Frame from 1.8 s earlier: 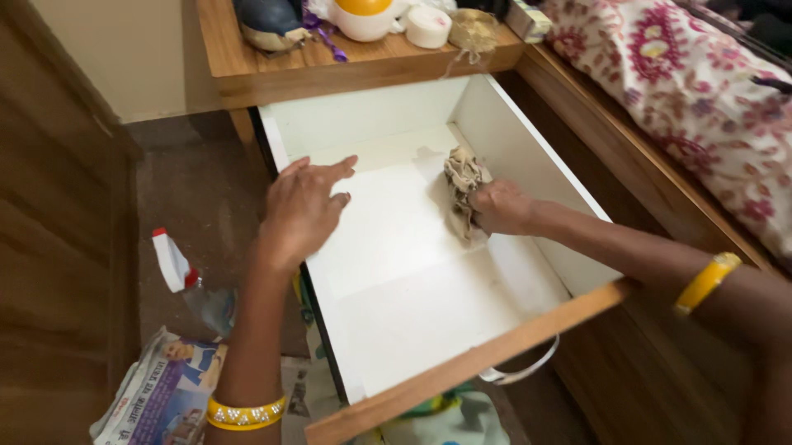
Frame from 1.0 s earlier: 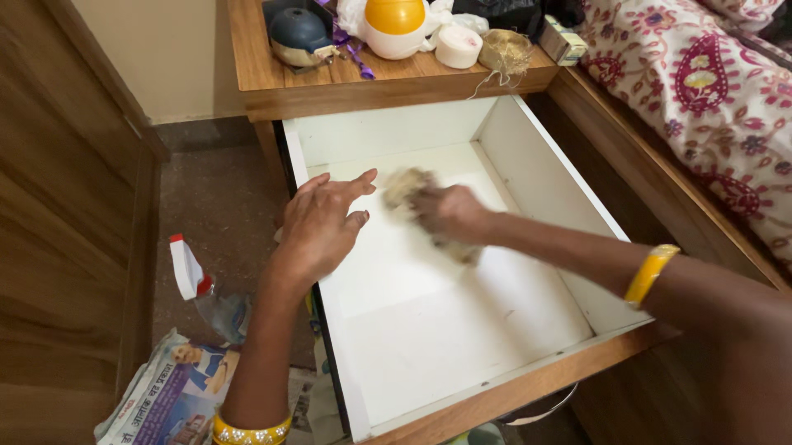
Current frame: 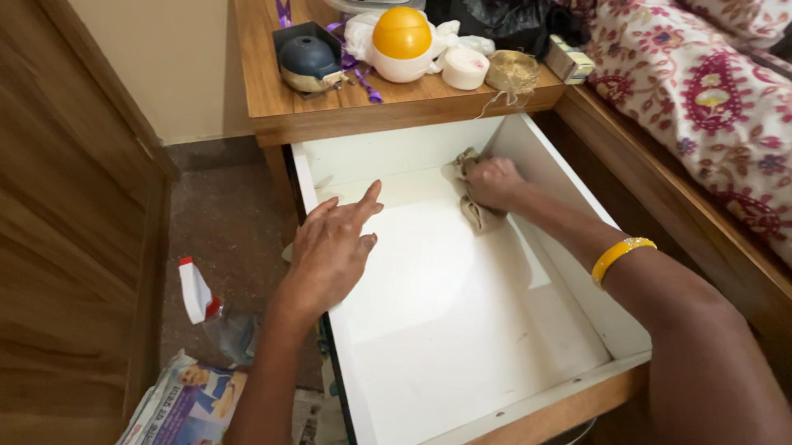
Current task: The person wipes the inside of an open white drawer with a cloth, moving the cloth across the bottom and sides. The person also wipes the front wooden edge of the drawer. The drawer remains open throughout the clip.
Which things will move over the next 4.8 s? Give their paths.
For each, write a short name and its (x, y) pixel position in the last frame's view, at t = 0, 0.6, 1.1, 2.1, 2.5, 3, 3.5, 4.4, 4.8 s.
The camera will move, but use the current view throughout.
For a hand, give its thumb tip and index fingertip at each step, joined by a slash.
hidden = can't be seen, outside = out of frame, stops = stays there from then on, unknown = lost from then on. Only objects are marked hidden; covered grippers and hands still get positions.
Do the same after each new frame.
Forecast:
beige cleaning cloth: (475, 192) (565, 328) (463, 403) (426, 386) (477, 197) (396, 226) (378, 287) (402, 235) (484, 216)
left hand: (372, 237)/(375, 185) (374, 238)/(386, 197) (377, 236)/(379, 184) (373, 239)/(382, 192) (372, 237)/(378, 191) (367, 231)/(349, 155) (360, 224)/(348, 151) (371, 234)/(369, 169) (371, 233)/(372, 173)
right hand: (463, 190)/(468, 177) (552, 291)/(552, 290) (433, 398)/(445, 390) (416, 342)/(416, 338) (489, 189)/(482, 173) (383, 201)/(377, 184) (334, 264)/(323, 232) (385, 211)/(378, 202) (497, 205)/(500, 202)

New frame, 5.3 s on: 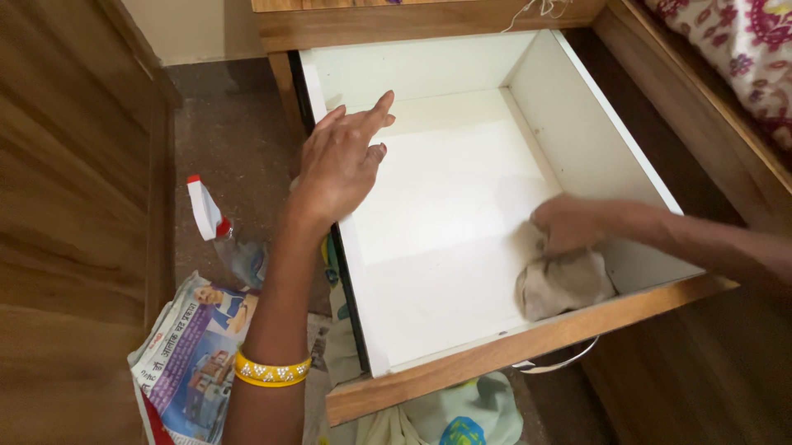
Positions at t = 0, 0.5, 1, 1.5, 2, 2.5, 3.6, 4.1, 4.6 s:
beige cleaning cloth: (559, 278) (426, 335) (521, 193) (404, 260) (473, 129) (527, 205) (539, 89) (638, 188) (584, 121)
left hand: (378, 147)/(388, 95) (374, 150)/(388, 103) (374, 149)/(388, 106) (374, 152)/(389, 113) (375, 152)/(392, 112) (375, 150)/(389, 113) (379, 138)/(384, 103) stops
right hand: (545, 259)/(555, 248) (407, 325)/(415, 306) (518, 167)/(522, 165) (381, 242)/(359, 222) (479, 116)/(481, 113) (533, 188)/(545, 184) (515, 118)/(522, 111) (596, 237)/(603, 237) (547, 150)/(544, 149)

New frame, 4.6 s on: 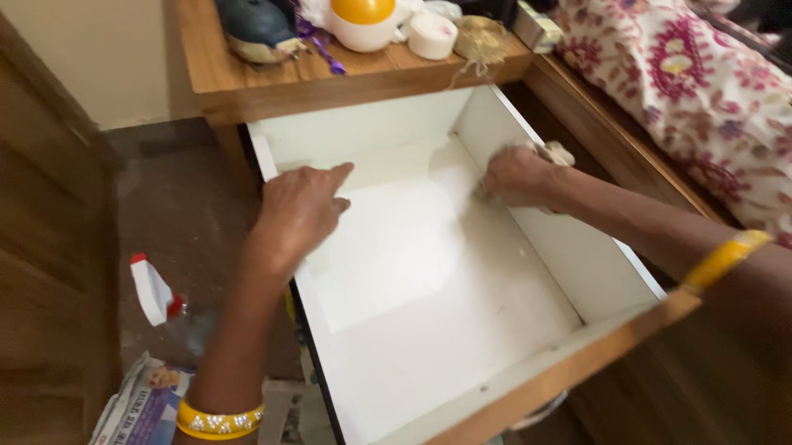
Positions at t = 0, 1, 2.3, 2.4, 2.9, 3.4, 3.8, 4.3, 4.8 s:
beige cleaning cloth: (538, 161) (632, 256) (534, 332) (517, 341) (393, 401) (550, 325) hidden hidden hidden
left hand: (347, 206)/(348, 169) (345, 203)/(346, 167) (341, 179)/(346, 159) (339, 178)/(345, 158) (324, 166)/(336, 150) (340, 194)/(348, 165) outside/(326, 361) (352, 437)/(303, 364) (334, 429)/(272, 371)
right hand: (508, 190)/(505, 188) (577, 317)/(568, 312) (560, 340)/(542, 337) (528, 354)/(523, 345) (428, 423)/(430, 418) (572, 337)/(555, 315) (386, 424)/(382, 418) (548, 335)/(559, 337) (381, 433)/(356, 411)

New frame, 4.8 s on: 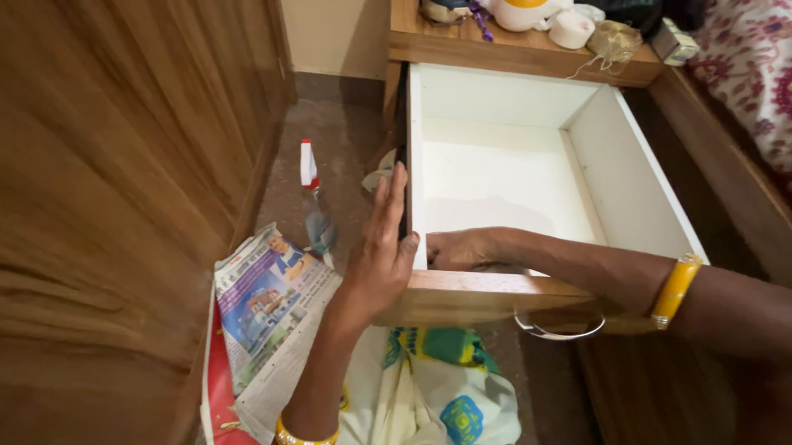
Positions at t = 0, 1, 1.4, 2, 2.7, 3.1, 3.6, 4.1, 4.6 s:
beige cleaning cloth: hidden (567, 259) (693, 266) (470, 211) (459, 161) (446, 126) (543, 163) (443, 194) (546, 172)
left hand: (414, 234)/(399, 171) (445, 246)/(449, 196) (455, 244)/(444, 182) (416, 183)/(398, 124) (411, 136)/(418, 79) (409, 137)/(422, 82) (413, 135)/(429, 85) (409, 141)/(427, 91) (417, 138)/(445, 92)
right hand: (430, 286)/(414, 278) (543, 280)/(537, 261) (664, 269)/(655, 255) (484, 222)/(463, 200) (435, 177)/(418, 164) (426, 137)/(415, 116) (533, 146)/(535, 148) (432, 190)/(413, 173) (537, 154)/(537, 157)

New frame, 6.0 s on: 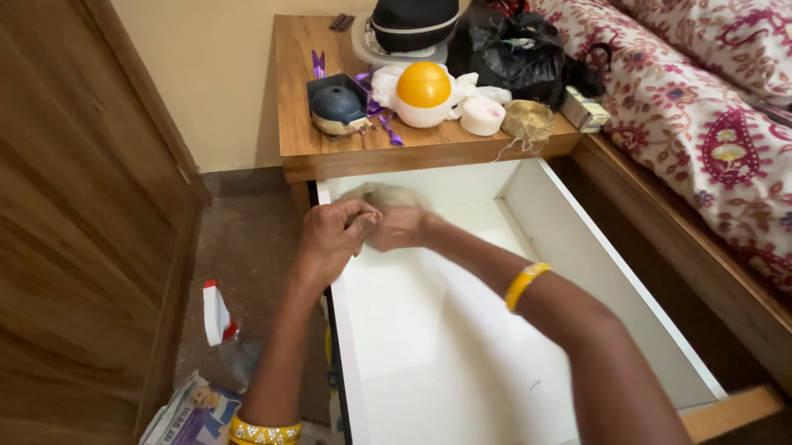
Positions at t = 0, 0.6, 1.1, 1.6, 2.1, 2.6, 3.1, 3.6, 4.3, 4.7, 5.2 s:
beige cleaning cloth: (381, 199) (477, 198) (491, 193) (399, 245) (438, 217) (493, 212) (566, 352) (499, 236) (359, 268) (399, 377) (458, 223)
right hand: (368, 236)/(362, 224) (466, 214)/(449, 191) (484, 204)/(481, 187) (367, 254)/(361, 255) (435, 231)/(431, 221) (493, 229)/(495, 227) (537, 314)/(546, 315) (480, 218)/(485, 212) (348, 260)/(349, 248) (407, 418)/(379, 398) (461, 229)/(456, 218)

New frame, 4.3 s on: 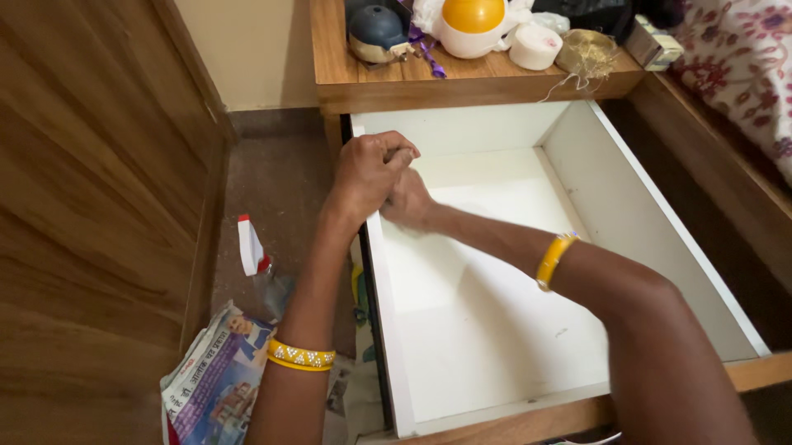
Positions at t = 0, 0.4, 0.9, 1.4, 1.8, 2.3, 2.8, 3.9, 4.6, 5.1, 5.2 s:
beige cleaning cloth: (387, 204) (424, 307) (491, 163) (415, 256) (391, 218) (396, 233) (395, 208) (568, 243) (524, 251) (491, 239) (531, 210)
right hand: (377, 196)/(378, 184) (430, 344)/(404, 325) (493, 170)/(489, 159) (419, 280)/(418, 274) (390, 232)/(384, 227) (398, 244)/(397, 245) (390, 214)/(380, 205) (556, 228)/(567, 226) (519, 250)/(513, 232) (504, 261)/(483, 230) (514, 210)/(516, 199)

